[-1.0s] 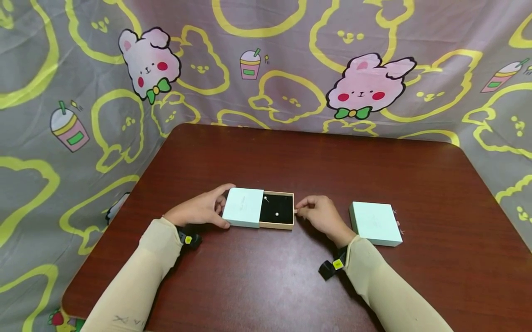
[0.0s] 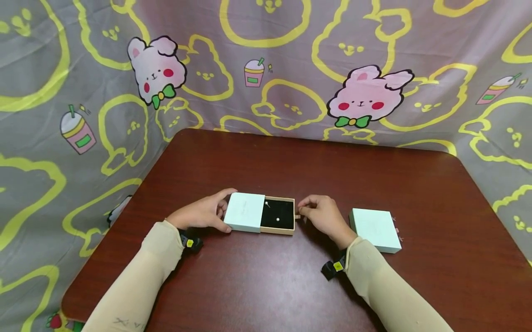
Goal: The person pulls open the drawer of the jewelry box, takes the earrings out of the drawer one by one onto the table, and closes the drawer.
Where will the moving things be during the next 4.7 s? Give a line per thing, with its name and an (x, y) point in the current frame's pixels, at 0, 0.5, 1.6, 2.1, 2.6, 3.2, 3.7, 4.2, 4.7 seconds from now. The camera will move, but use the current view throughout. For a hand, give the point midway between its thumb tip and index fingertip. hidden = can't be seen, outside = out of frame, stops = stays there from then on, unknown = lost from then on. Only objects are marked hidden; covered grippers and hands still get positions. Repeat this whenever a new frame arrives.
right hand: (299, 209) (298, 209) (285, 212) (280, 214) (275, 217) (275, 220) stops

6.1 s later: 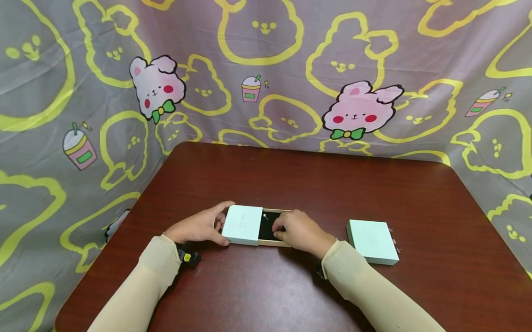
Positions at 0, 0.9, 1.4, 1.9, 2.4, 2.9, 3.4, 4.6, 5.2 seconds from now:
right hand: (273, 235) (273, 234) (273, 234) (273, 233) (273, 232) (274, 231) (275, 230) (279, 226) (282, 225)

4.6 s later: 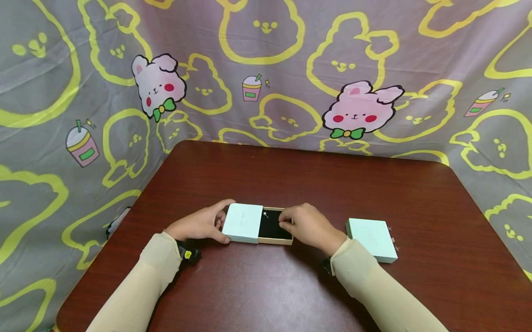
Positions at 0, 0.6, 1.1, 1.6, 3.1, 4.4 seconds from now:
pearl stud earring: (280, 222) (283, 222) (285, 222) (288, 221) (298, 220) (306, 220)
right hand: (279, 225) (282, 224) (284, 224) (288, 223) (298, 221) (306, 222)

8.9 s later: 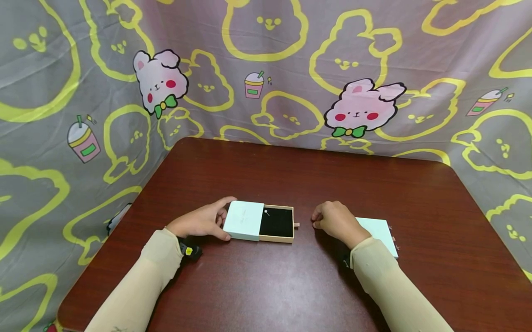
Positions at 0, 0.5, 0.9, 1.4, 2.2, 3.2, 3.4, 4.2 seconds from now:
right hand: (314, 223) (315, 220) (314, 219) (310, 216) (301, 211) (287, 209) (284, 210) (276, 211)

